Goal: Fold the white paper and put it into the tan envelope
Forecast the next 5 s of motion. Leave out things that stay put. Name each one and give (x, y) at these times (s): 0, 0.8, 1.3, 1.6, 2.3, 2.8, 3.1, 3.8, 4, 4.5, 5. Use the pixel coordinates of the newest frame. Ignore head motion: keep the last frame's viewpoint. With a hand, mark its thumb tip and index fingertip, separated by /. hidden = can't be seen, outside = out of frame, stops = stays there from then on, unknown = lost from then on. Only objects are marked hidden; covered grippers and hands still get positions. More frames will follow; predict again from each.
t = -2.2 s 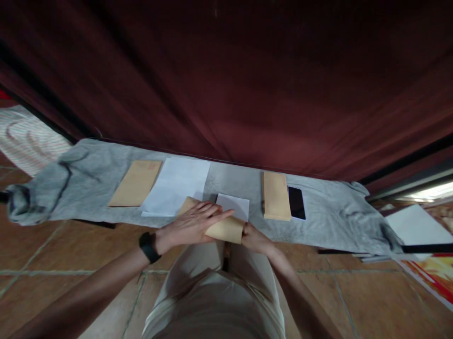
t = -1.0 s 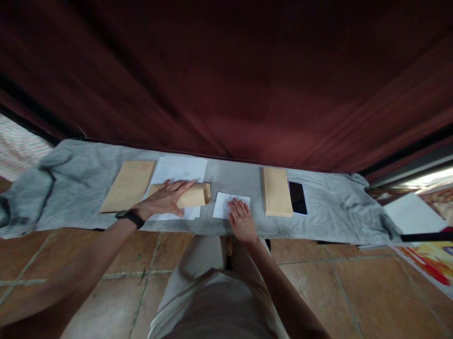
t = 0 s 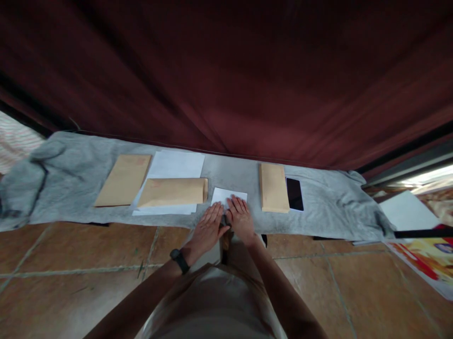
folded white paper: (229, 201) (229, 202) (229, 202) (229, 201) (230, 202) (237, 204) (239, 208) stops
left hand: (228, 228)/(226, 208) (235, 209)/(236, 197) (234, 215)/(235, 202) (234, 215)/(236, 202) (222, 217)/(232, 210) (226, 204)/(227, 204) (224, 195)/(221, 199) (220, 204)/(221, 193) (220, 204)/(222, 193) (221, 207)/(221, 195) (192, 212)/(195, 179)
right hand: (229, 212)/(228, 201) (238, 213)/(237, 202) (238, 209)/(235, 198) (239, 210)/(238, 199) (239, 218)/(238, 206) (252, 206)/(246, 203) (256, 198)/(253, 202) (250, 205)/(255, 192) (250, 206)/(259, 194) (248, 207)/(248, 205) (248, 209)/(248, 209)

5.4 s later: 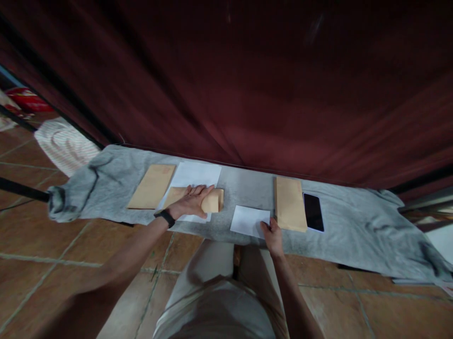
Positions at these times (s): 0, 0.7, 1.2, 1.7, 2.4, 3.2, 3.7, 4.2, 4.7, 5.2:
tan envelope: (194, 200) (206, 206) (208, 207) (209, 209) (213, 212) (225, 212) (228, 214) (230, 214) (231, 215) (234, 215)
left hand: (205, 217)/(213, 188) (215, 225)/(223, 192) (218, 226)/(226, 194) (218, 228)/(230, 198) (222, 230)/(233, 198) (232, 231)/(242, 203) (234, 230)/(246, 205) (236, 230)/(249, 208) (237, 231)/(250, 208) (239, 231)/(254, 211)
right hand: (262, 223)/(262, 222) (271, 221)/(268, 221) (267, 220)/(264, 219) (268, 220)/(265, 219) (268, 222)/(262, 217) (256, 221)/(254, 224) (254, 221)/(249, 223) (256, 223)/(252, 225) (257, 223)/(255, 225) (260, 224)/(263, 224)

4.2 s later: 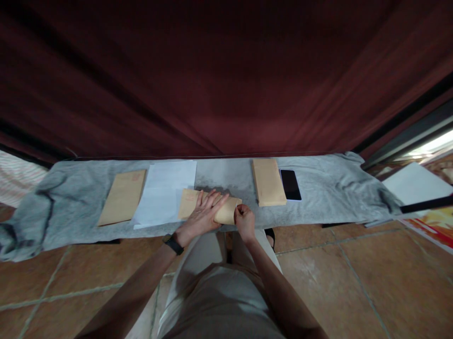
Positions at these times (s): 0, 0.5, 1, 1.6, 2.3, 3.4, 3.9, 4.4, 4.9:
tan envelope: (209, 206) (210, 207) (214, 206) (217, 200) (225, 188) stops
left hand: (219, 220)/(227, 196) (220, 220)/(228, 196) (222, 220)/(232, 198) (221, 216)/(238, 202) (224, 226)/(242, 220) (221, 227)/(229, 218) (222, 215)/(225, 203) (223, 216)/(230, 205) (224, 215)/(230, 207)
right hand: (237, 208)/(233, 211) (238, 208)/(236, 211) (241, 209)/(244, 208) (240, 210)/(239, 207) (240, 204)/(239, 203) (236, 208)/(234, 211) (236, 208)/(234, 212) (238, 208)/(239, 215) (241, 208)/(243, 214)

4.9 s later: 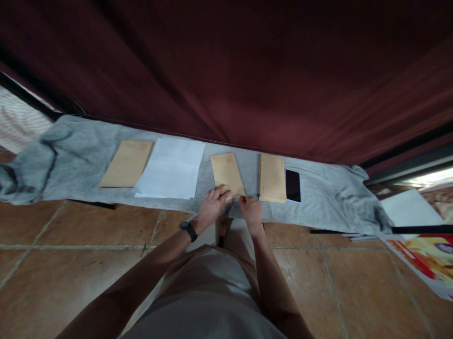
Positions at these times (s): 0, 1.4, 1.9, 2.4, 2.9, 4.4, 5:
left hand: (224, 201)/(231, 194) (237, 197)/(239, 187) (234, 185)/(237, 174) (231, 175)/(232, 164) (229, 184)/(230, 174) (229, 211)/(233, 201) (225, 215)/(231, 202)
right hand: (242, 198)/(242, 204) (236, 203)/(232, 194) (234, 200)/(232, 191) (234, 201)/(232, 190) (234, 200)/(232, 191) (238, 195)/(234, 192) (225, 208)/(224, 195)

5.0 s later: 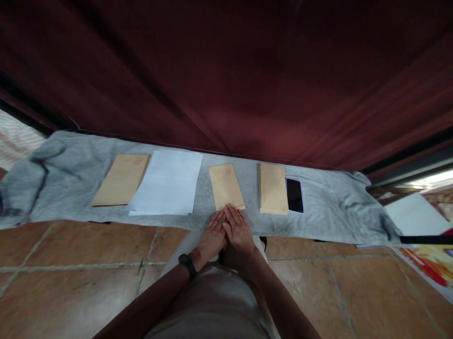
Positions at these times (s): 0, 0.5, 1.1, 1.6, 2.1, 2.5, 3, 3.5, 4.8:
left hand: (225, 231)/(231, 216) (231, 230)/(233, 215) (233, 224)/(236, 208) (226, 227)/(227, 211) (224, 227)/(222, 211) (230, 230)/(229, 214) (223, 214)/(221, 200) (231, 204)/(228, 194) (226, 216)/(230, 205)
right hand: (225, 224)/(224, 209) (235, 221)/(235, 207) (237, 220)/(236, 207) (232, 222)/(231, 209) (237, 221)/(238, 207) (234, 222)/(233, 210) (236, 220)/(236, 207) (241, 206)/(236, 205) (228, 225)/(227, 212)

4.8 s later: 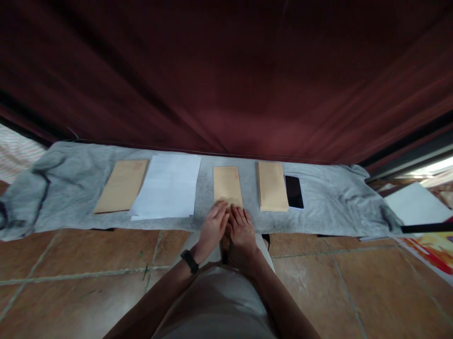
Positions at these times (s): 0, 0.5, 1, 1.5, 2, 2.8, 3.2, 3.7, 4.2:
left hand: (226, 216)/(230, 205) (239, 209)/(241, 197) (235, 184)/(235, 174) (227, 203)/(228, 191) (223, 230)/(225, 215) (223, 233)/(224, 216) (227, 232)/(228, 215) (222, 220)/(230, 212) (225, 206)/(231, 200)
right hand: (229, 225)/(227, 212) (228, 225)/(226, 215) (228, 224)/(226, 210) (228, 225)/(226, 211) (230, 226)/(229, 212) (235, 226)/(234, 211) (236, 224)/(233, 211) (244, 209)/(240, 205) (240, 198)/(236, 198)

